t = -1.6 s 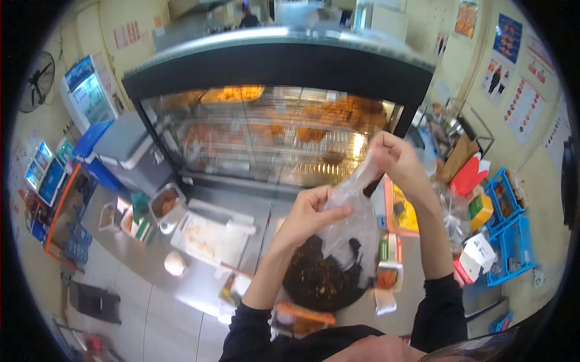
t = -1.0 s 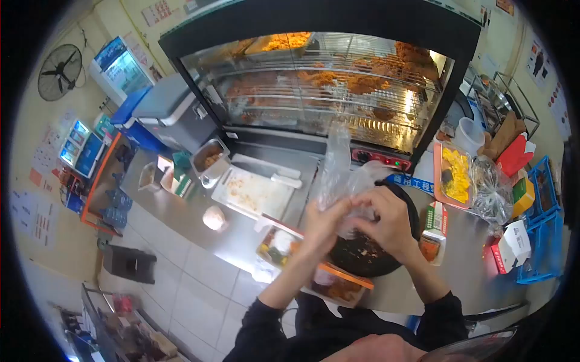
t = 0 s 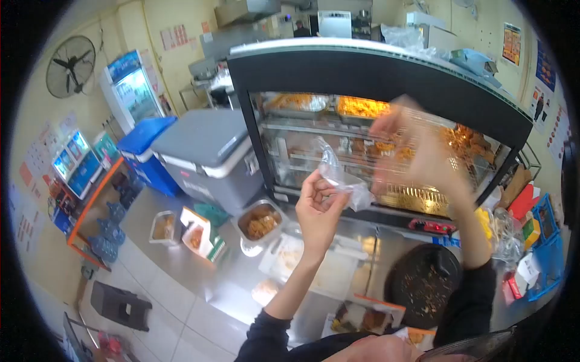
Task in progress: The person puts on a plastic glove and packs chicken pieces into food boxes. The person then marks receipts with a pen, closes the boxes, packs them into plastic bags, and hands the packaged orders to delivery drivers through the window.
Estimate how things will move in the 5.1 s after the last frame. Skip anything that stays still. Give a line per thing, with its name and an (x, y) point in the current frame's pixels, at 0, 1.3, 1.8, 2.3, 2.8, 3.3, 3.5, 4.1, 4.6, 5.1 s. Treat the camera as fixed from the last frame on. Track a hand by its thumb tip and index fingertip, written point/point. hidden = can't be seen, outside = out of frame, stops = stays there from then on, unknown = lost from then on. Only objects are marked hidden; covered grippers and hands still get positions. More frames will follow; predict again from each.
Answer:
clear plastic glove: (340, 178) (194, 308) (196, 261) (193, 254) (202, 259) (240, 234) (257, 223) (260, 255) (219, 288) (202, 285)
square steel pan: (260, 223) (260, 223) (260, 223) (260, 223) (260, 223) (260, 223) (260, 223) (241, 237) (199, 272) (192, 272)
fried chicken pieces: (261, 226) (261, 226) (261, 226) (261, 226) (261, 226) (261, 226) (261, 226) (249, 248) (212, 281) (202, 279)
left hand: (346, 199)/(331, 174) (196, 307)/(201, 294) (186, 277)/(184, 273) (181, 258)/(177, 257) (190, 283)/(186, 280) (233, 261)/(226, 256) (245, 250)/(239, 245) (232, 247)/(232, 240) (193, 280)/(196, 274) (186, 280)/(188, 276)
right hand: (384, 145)/(385, 125) (189, 316)/(194, 317) (188, 274)/(198, 277) (189, 266)/(193, 264) (208, 258)/(212, 252) (255, 224)/(254, 214) (275, 210)/(277, 204) (249, 251)/(260, 238) (207, 286)/(221, 272) (198, 283)/(207, 271)

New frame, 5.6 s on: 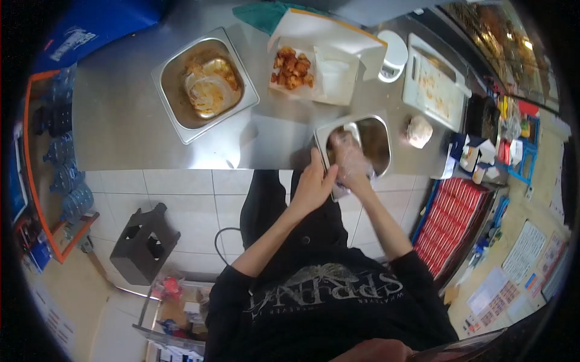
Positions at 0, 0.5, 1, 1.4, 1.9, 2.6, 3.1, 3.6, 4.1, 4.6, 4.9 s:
clear plastic glove: (351, 163) (351, 157) (342, 165) (332, 167) (349, 160) (365, 150) (335, 169) (347, 149) (359, 161) (339, 181) (362, 151)
square steel pan: (354, 153) (348, 153) (343, 157) (339, 157) (335, 154) (331, 151) (337, 152) (336, 152) (333, 150) stops
fried chicken pieces: (339, 145) (331, 148) (324, 151) (326, 149) (324, 149) (323, 145) (328, 143) (323, 147) (327, 138) (327, 141) (320, 141)
left hand: (337, 168)/(324, 159) (330, 167)/(317, 156) (323, 170)/(311, 161) (317, 172)/(312, 160) (313, 169)/(306, 160) (309, 164)/(302, 155) (313, 167)/(306, 155) (315, 163)/(307, 154) (313, 163)/(307, 154) (309, 160)/(303, 150) (309, 161)/(302, 151)
right hand: (335, 162)/(339, 136) (334, 156)/(333, 138) (330, 161)/(329, 137) (322, 154)/(322, 139) (332, 156)/(330, 142) (336, 148)/(329, 135) (321, 166)/(315, 149) (324, 153)/(324, 130) (330, 151)/(332, 137) (324, 173)/(320, 164) (329, 147)/(330, 135)

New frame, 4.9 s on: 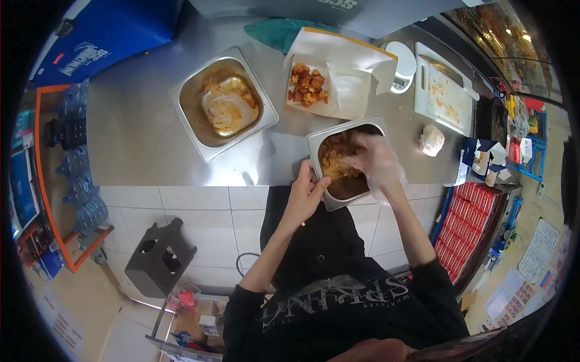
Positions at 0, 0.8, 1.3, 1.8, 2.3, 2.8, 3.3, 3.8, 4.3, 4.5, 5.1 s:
clear plastic glove: (379, 165) (370, 166) (364, 178) (328, 179) (333, 169) (373, 161) (368, 99) (400, 121) (338, 175) (319, 187) (388, 113)
square steel pan: (349, 162) (344, 162) (329, 160) (327, 172) (318, 157) (323, 146) (323, 146) (323, 146) (323, 165) (329, 174) (312, 151)
fried chicken pieces: (338, 157) (332, 158) (318, 158) (310, 163) (309, 157) (348, 146) (351, 85) (347, 90) stops
left hand: (328, 176)/(321, 167) (321, 177)/(314, 164) (306, 173)/(300, 162) (301, 181)/(295, 167) (288, 165)/(279, 152) (295, 132)/(287, 117) (340, 102)/(333, 101) (322, 124)/(315, 120) (289, 185)/(284, 170) (295, 193)/(290, 174) (284, 175)/(275, 158)
right hand: (347, 162)/(347, 150) (338, 171)/(337, 144) (327, 181)/(321, 155) (303, 179)/(301, 158) (313, 176)/(307, 152) (348, 160)/(346, 140) (347, 90)/(348, 72) (368, 104)/(364, 91) (308, 169)/(313, 146) (296, 178)/(298, 162) (364, 96)/(363, 83)

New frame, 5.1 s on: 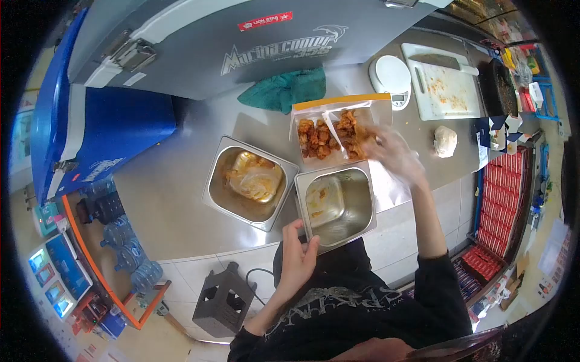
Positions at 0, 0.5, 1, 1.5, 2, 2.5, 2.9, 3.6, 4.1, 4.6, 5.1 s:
clear plastic glove: (393, 154) (340, 213) (362, 222) (382, 182) (333, 229) (335, 222) hidden hidden hidden hidden hidden
square steel pan: (335, 206) (340, 207) (342, 214) (326, 214) (326, 214) (326, 214) (326, 214) (326, 214) (326, 214) hidden hidden
fried chicken pieces: (352, 134) (352, 134) (352, 134) (352, 134) (352, 134) (349, 127) (434, 142) hidden hidden hidden (538, 196)
large orange and white chicken box: (339, 130) (339, 130) (339, 130) (339, 130) (339, 130) (331, 123) (433, 132) (539, 201) (540, 192) stops
small green and orange burger box: hidden hidden hidden hidden hidden hidden (518, 97) (518, 97) (518, 97) (517, 96) (541, 163)
printed paper receipt: hidden hidden hidden hidden hidden hidden hidden (519, 117) (519, 117) (518, 120) (546, 161)
left hand: (317, 238)/(306, 224) (317, 236)/(308, 221) (327, 250)/(317, 235) (384, 252)/(366, 236) (328, 241)/(311, 238) (317, 246)/(283, 241) (437, 187)/(429, 181) (527, 164)/(528, 157) (516, 119)/(509, 115) (518, 115)/(513, 103) (546, 162)/(547, 156)
right hand: (367, 150)/(363, 132) (327, 208)/(324, 201) (348, 209)/(340, 202) (373, 173)/(371, 155) (324, 231)/(325, 207) (369, 128)/(367, 125) (455, 153)/(451, 142) (536, 210)/(536, 207) (539, 155)/(540, 155) (521, 110)/(519, 108) (543, 174)/(542, 174)

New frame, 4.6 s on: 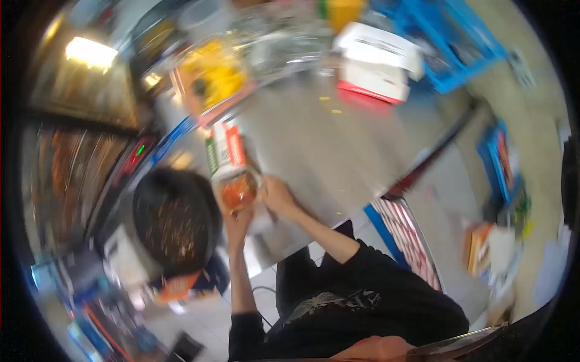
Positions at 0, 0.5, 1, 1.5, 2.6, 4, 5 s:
large orange and white chicken box: (488, 250) (488, 250) (488, 250) (488, 250) (488, 250) (463, 262) (469, 255)
small green and orange burger box: (232, 172) (478, 194) (487, 197) stops
printed paper receipt: (258, 217) (455, 231) (457, 197) stops
black pen: hidden hidden (458, 217) (450, 218) (452, 231) (460, 204) (460, 204)
left hand: (252, 211)/(230, 195) (450, 239)/(463, 211) (447, 214)/(457, 190) (444, 214)/(455, 190) (445, 218)/(455, 190) (479, 283)/(481, 272) (466, 269)/(466, 263)
right hand: (264, 189)/(267, 181) (481, 224)/(481, 222) (469, 213)/(468, 220) (453, 209)/(460, 217) (455, 221)/(460, 228) (472, 275)/(471, 273) (475, 270)/(477, 268)

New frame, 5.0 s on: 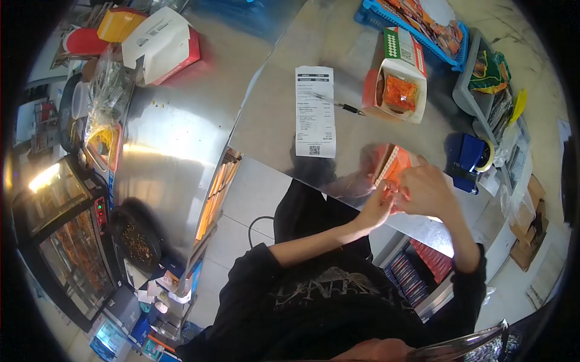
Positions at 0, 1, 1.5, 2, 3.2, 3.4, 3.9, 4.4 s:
small green and orange burger box: (401, 78) (401, 78) (399, 75) (393, 75) (424, 115) stops
translucent plastic bag: hidden hidden hidden hidden hidden (515, 194) (525, 228) (483, 280)
left hand: (397, 201)/(395, 191) (408, 110)/(402, 97) (378, 57)/(394, 41) (417, 94)/(426, 63) (459, 117)/(471, 92) (508, 206)/(518, 203) (512, 207)/(520, 193) (489, 283)/(486, 275)
right hand: (400, 204)/(409, 199) (445, 161)/(451, 153) (433, 76)/(439, 54) (414, 106)/(415, 101) (516, 214)/(516, 210) (520, 193)/(520, 191) (519, 243)/(519, 240) (480, 283)/(496, 266)

